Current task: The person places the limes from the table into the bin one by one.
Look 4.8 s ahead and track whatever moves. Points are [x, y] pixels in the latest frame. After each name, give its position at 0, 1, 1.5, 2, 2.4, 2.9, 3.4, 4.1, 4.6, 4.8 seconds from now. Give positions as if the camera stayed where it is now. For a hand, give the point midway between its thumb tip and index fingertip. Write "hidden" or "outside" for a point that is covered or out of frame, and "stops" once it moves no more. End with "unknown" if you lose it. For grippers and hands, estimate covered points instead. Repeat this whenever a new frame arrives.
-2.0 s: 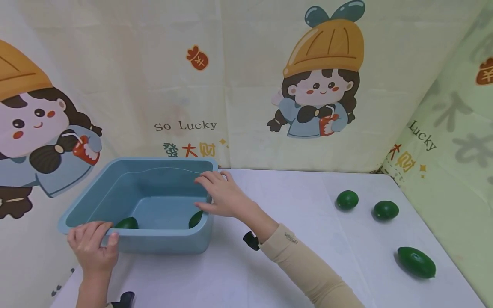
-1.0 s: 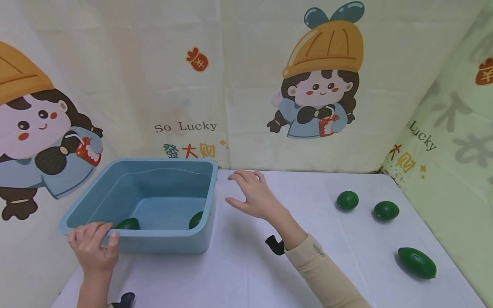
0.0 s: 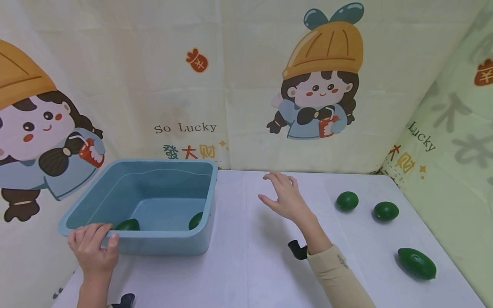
right hand: [262, 188] [290, 189] [302, 189] [317, 191] [328, 192] [340, 193] [347, 196] [349, 199] stops

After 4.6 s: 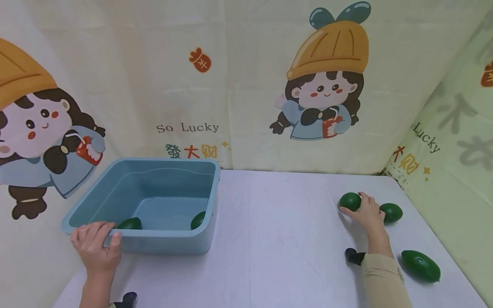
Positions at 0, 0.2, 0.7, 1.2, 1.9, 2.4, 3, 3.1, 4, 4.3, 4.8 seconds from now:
green lime: [350, 202] [350, 201] [350, 203] [350, 203] [347, 200] [337, 192] [318, 185] [314, 185] [270, 186] [254, 188] [228, 185]
right hand: [353, 202] [353, 202] [353, 203] [353, 204] [350, 200] [339, 193] [319, 186] [315, 187] [268, 189] [252, 190] [226, 186]

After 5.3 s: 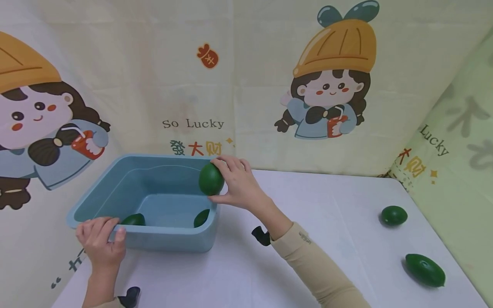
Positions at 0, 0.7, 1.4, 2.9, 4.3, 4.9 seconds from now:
green lime: [212, 179] [196, 193] [176, 208] stops
right hand: [208, 181] [192, 195] [195, 194] [292, 196] [389, 224] [422, 250]

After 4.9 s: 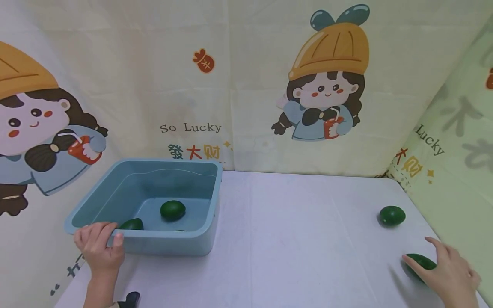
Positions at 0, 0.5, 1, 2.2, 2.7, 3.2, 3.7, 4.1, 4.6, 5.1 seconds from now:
elongated green lime: [422, 267] [422, 267] [424, 269] [380, 231] [340, 209] [306, 198] [269, 188] [235, 188] [199, 200] [185, 208]
right hand: [421, 249] [430, 270] [433, 280] [385, 233] [343, 212] [308, 201] [270, 192] [235, 190] [198, 202] [191, 208]

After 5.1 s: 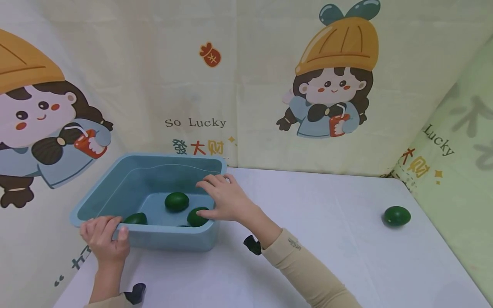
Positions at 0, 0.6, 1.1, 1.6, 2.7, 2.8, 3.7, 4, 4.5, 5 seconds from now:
right hand: [195, 201] [212, 195] [251, 187] [291, 187] [356, 197] [360, 198] [391, 205] [397, 207] [402, 211] [403, 216]

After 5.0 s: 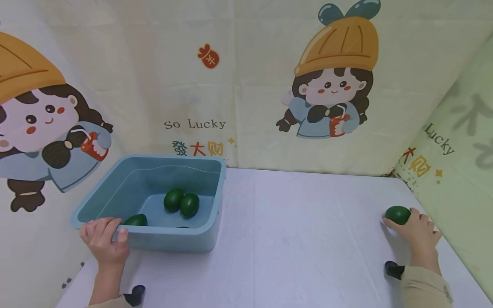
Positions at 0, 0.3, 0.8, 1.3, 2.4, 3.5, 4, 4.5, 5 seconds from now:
green lime: [398, 216] [398, 216] [398, 216] [398, 215] [372, 190] [295, 170] [256, 171] [227, 170] [211, 176]
right hand: [404, 217] [404, 219] [403, 218] [403, 218] [375, 192] [296, 172] [255, 172] [225, 171] [208, 177]

